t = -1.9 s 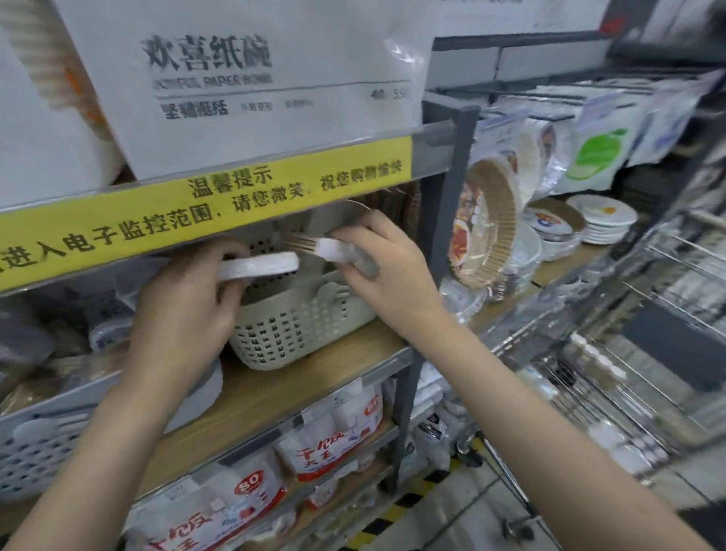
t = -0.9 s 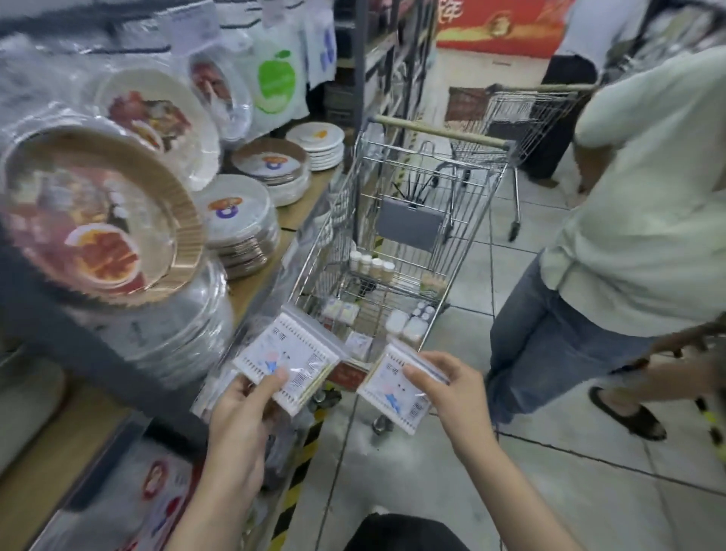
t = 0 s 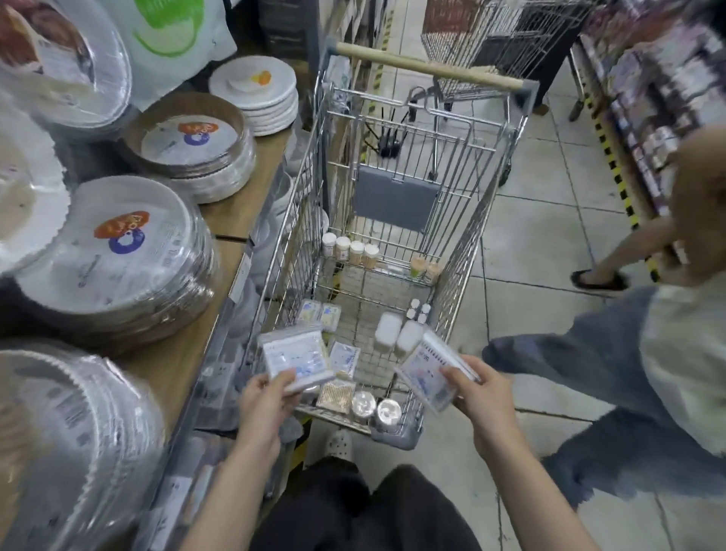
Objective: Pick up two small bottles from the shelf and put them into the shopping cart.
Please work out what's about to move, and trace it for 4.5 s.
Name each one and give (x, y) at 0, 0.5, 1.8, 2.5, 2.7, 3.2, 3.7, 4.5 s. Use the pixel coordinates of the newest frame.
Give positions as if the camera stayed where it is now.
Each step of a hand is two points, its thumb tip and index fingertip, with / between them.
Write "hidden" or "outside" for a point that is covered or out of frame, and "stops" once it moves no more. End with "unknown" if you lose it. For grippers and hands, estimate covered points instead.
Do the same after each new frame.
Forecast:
flat cotton swab packet: (295, 358) (327, 361) (341, 380) (335, 385) stops
flat cotton swab packet: (434, 370) (403, 341) (343, 354) stops
left hand: (294, 373)/(288, 371) (318, 369)/(315, 357) (347, 386)/(326, 378) (341, 395)/(327, 403) (335, 387)/(335, 392) (338, 379)/(337, 371) outside unknown
right hand: (441, 370)/(440, 361) (407, 343)/(411, 331) (353, 349)/(355, 344) (356, 358)/(357, 342) (364, 361)/(364, 354) (405, 384)/(397, 373) (371, 496)/(352, 485) unknown

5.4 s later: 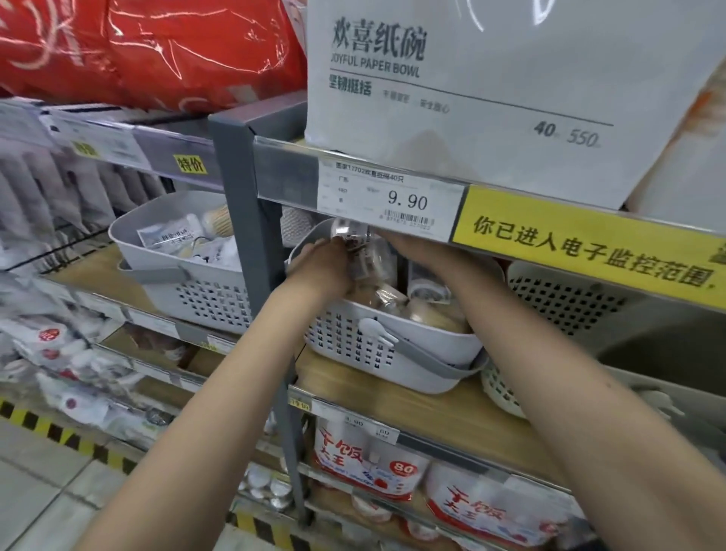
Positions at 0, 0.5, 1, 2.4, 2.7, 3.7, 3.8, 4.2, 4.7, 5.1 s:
round cotton swab jar: (369, 259) (374, 266) (373, 261) outside outside outside outside outside outside outside
left hand: (350, 283)/(341, 253) (369, 296)/(357, 249) (392, 288)/(376, 220) outside outside outside outside outside outside outside

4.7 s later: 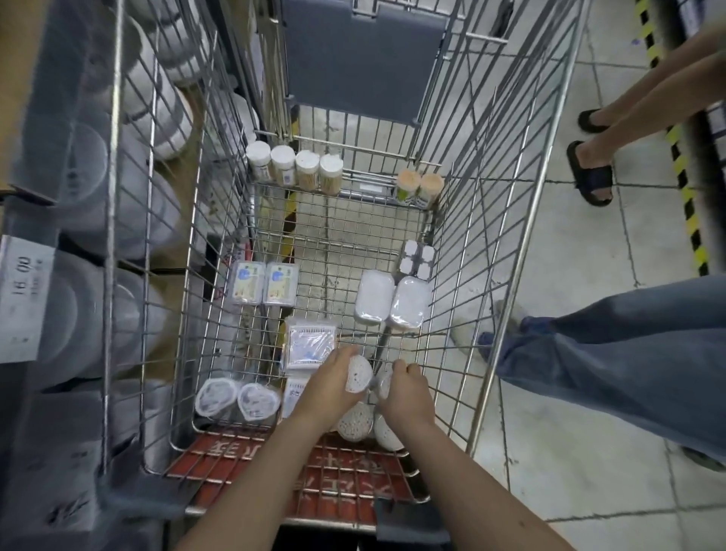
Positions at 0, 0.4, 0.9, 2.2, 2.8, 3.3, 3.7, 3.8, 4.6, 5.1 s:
round cotton swab jar: (357, 374) (361, 383) (361, 383) outside hidden hidden hidden hidden hidden hidden
round cotton swab jar: (385, 381) (386, 385) (385, 384) outside hidden hidden hidden hidden hidden hidden
left hand: (365, 396)/(359, 349) (354, 384)/(357, 353) (343, 382)/(350, 354) outside unknown
right hand: (376, 398)/(392, 369) (392, 391)/(396, 365) (394, 390)/(396, 362) outside unknown

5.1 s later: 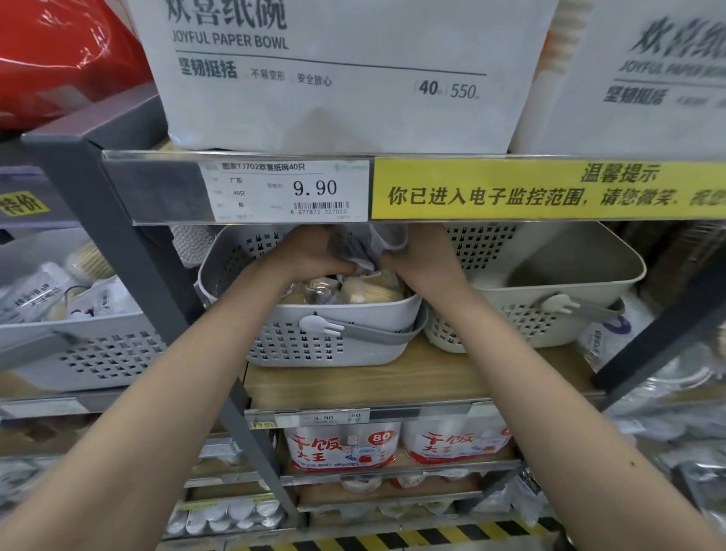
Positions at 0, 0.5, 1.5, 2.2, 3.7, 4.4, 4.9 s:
white floss pick bottle: (354, 247) (345, 241) (414, 383) (541, 503) outside (692, 509) (657, 511)
white floss pick bottle: (389, 237) (396, 247) (474, 392) outside outside (723, 548) (674, 530)
left hand: (355, 271)/(355, 248) (334, 210)/(340, 208) (456, 423)/(464, 385) (570, 464)/(563, 476) outside (704, 520)/(714, 499) (654, 506)/(675, 495)
right hand: (384, 253)/(390, 240) (388, 273)/(397, 231) (458, 407)/(502, 359) outside outside (720, 547)/outside (665, 525)/(677, 526)

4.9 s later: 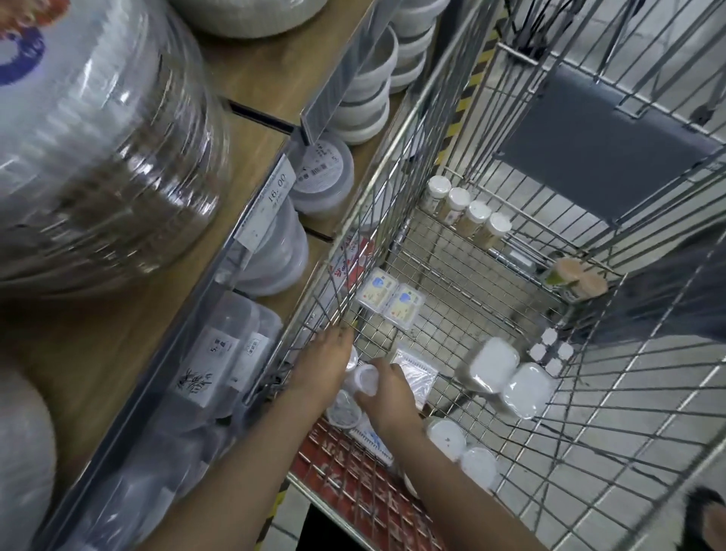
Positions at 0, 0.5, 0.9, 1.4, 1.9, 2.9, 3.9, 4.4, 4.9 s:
white floss pick bottle: (349, 358) (344, 362) (344, 361) (345, 357) (331, 355) (331, 355) hidden hidden hidden
left hand: (338, 370)/(348, 327) (338, 380)/(341, 330) (326, 370)/(340, 333) (324, 372)/(342, 333) (348, 387)/(344, 373) unknown
right hand: (353, 391)/(367, 363) (359, 393)/(364, 375) (361, 388)/(369, 372) (381, 396)/(387, 381) (444, 440)/(440, 414) outside unknown

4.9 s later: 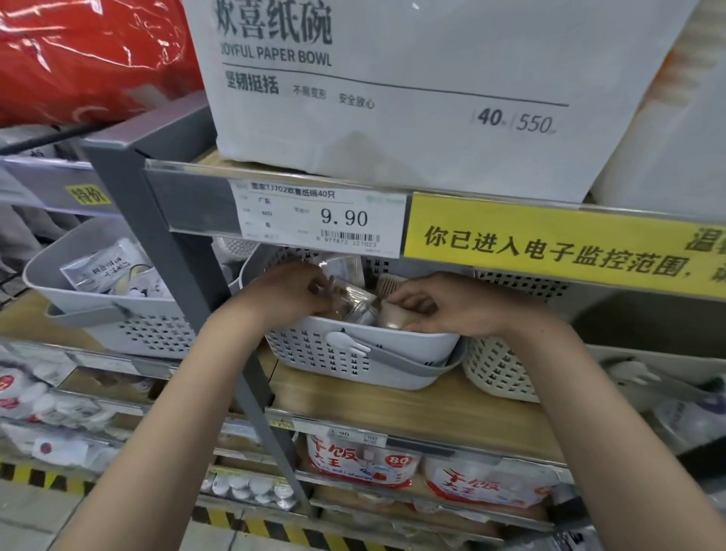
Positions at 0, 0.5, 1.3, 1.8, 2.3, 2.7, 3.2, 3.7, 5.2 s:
toothpick jar with green label: hidden hidden (335, 296) (346, 283) (370, 361) (399, 474) outside outside outside
clear toothpick jar: (400, 314) (408, 302) (423, 275) (422, 299) (487, 410) (497, 521) outside outside outside
left hand: (338, 301)/(332, 297) (341, 306)/(315, 314) (348, 308)/(330, 298) (372, 301)/(371, 258) (391, 414)/(378, 328) (416, 545)/(435, 450) outside outside outside
right hand: (400, 327)/(381, 301) (403, 295)/(397, 281) (412, 294)/(412, 258) (407, 332)/(422, 267) (455, 440)/(500, 377) (458, 545)/(515, 486) outside outside outside

